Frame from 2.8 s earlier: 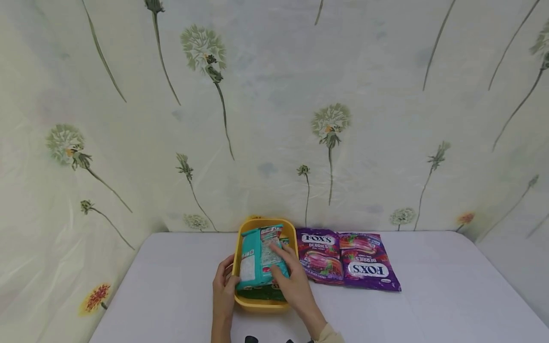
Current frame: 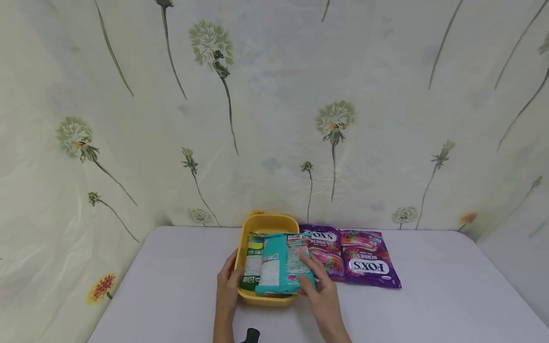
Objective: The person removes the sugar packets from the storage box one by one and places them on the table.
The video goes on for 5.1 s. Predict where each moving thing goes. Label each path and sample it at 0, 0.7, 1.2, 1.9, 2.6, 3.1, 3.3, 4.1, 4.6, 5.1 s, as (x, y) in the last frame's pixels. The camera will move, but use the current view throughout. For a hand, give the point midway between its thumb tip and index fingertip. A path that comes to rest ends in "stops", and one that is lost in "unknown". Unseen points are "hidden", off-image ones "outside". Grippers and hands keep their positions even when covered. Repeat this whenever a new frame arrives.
teal candy packet: (286, 264) (296, 267) (301, 268) (308, 275) (322, 285) (332, 289) (330, 296) (325, 305) stops
right hand: (309, 259) (320, 263) (325, 264) (334, 269) (351, 286) (360, 292) (358, 295) (349, 305) (348, 304) (364, 302)

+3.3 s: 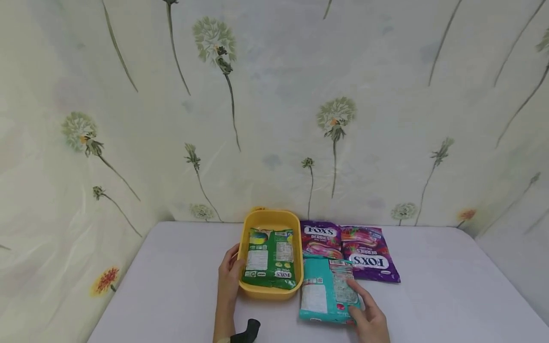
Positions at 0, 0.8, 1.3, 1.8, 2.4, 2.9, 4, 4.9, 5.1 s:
right hand: (358, 290) (348, 299) (348, 298) (363, 296) (361, 292) (337, 277) (302, 261) (294, 251) (289, 251)

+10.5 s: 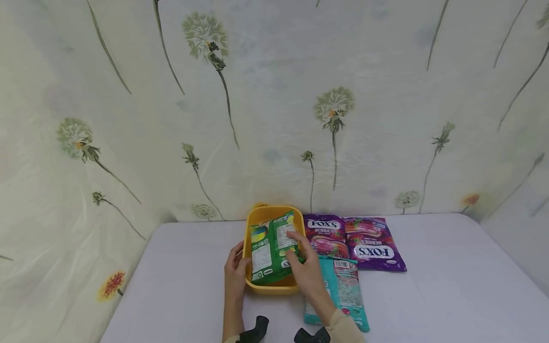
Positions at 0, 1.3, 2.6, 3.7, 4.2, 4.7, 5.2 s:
green candy packet: (274, 249) (305, 259) (360, 250) (375, 261) (381, 270) (385, 272) (386, 278)
right hand: (297, 238) (334, 245) (390, 244) (404, 252) (412, 257) (415, 260) (415, 267)

